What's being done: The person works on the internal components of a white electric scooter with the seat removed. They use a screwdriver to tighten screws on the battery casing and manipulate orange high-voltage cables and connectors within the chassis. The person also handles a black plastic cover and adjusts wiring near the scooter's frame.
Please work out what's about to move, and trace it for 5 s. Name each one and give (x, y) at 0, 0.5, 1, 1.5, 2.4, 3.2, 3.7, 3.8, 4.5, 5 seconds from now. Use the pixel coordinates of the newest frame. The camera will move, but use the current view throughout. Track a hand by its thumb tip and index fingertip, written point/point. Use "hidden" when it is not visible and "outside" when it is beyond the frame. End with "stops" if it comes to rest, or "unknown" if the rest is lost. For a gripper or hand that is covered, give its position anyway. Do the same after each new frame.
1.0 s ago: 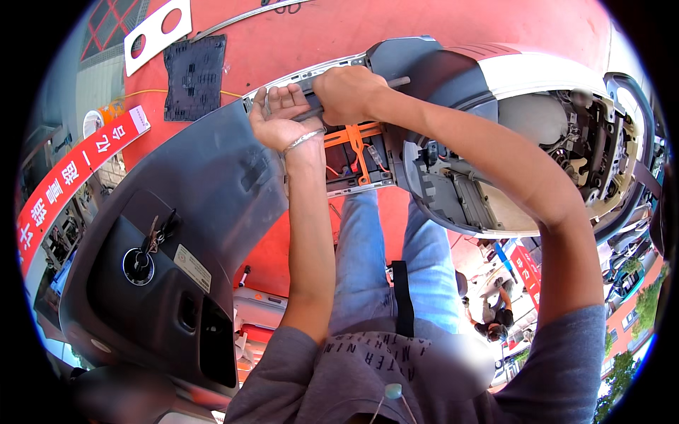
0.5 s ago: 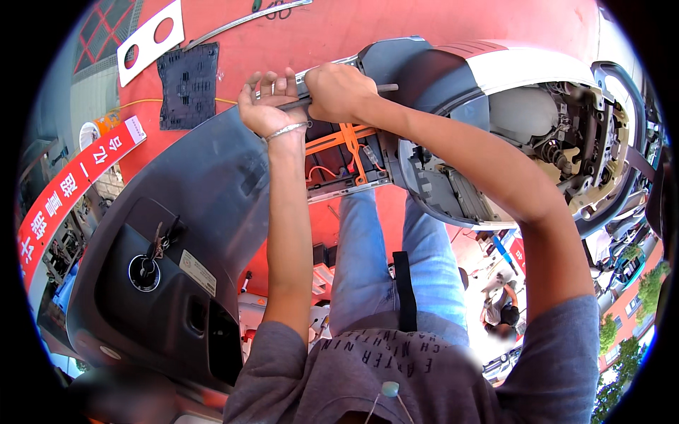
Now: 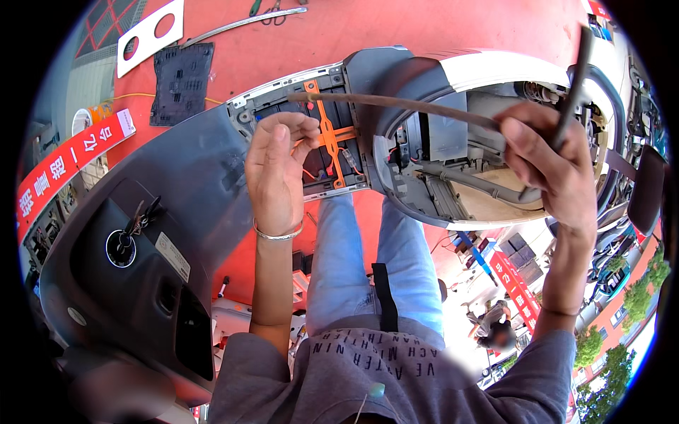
metal T-handle socket wrench: (456, 113) (470, 158) (455, 151) (469, 154) (466, 154) (468, 153) (459, 150) (454, 146) (426, 140) (438, 143)
left hand: (274, 136)/(302, 116) (425, 165)/(424, 159) (374, 135)/(379, 139) (374, 121)/(374, 128) (376, 125)/(375, 128) (369, 135)/(361, 132) (377, 132)/(374, 131) (377, 132)/(374, 130) (385, 131)/(383, 131) (386, 129)/(385, 130)
right hand: (509, 124)/(503, 142) (488, 178)/(489, 181) (474, 171)/(472, 169) (484, 177)/(482, 173) (483, 178)/(481, 176) (484, 174)/(482, 171) (480, 170)/(477, 165) (478, 169)/(475, 163) (452, 165)/(448, 162) (459, 163)/(459, 160)

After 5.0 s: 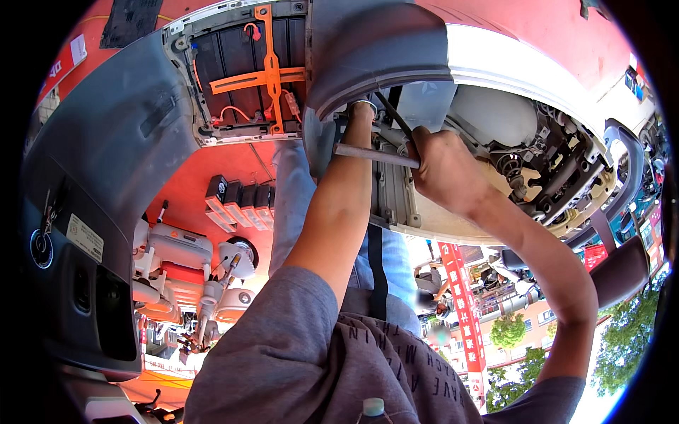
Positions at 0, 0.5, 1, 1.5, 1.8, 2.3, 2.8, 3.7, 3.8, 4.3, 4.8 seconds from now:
metal T-handle socket wrench: (403, 127) (400, 134) (402, 138) (402, 135) (393, 129) (399, 132) (401, 125) (418, 124) (412, 130) (407, 124) (411, 128)
left hand: (353, 75)/(352, 75) (348, 79)/(347, 80) (348, 78)/(348, 81) (360, 79)/(365, 87) (386, 109)/(396, 121) (395, 116)/(397, 116) (396, 107)/(395, 101) (416, 105)/(409, 103) (409, 104)/(401, 101) (402, 100)/(405, 98) (402, 102)/(404, 103)
right hand: (421, 164)/(423, 160) (419, 176)/(421, 171) (414, 149)/(400, 159) (413, 152)/(399, 171) (402, 144)/(389, 153) (409, 153)/(408, 160) (411, 139)/(411, 141) (433, 155)/(448, 156) (421, 147)/(422, 164) (426, 162)/(424, 152) (427, 145)/(428, 155)

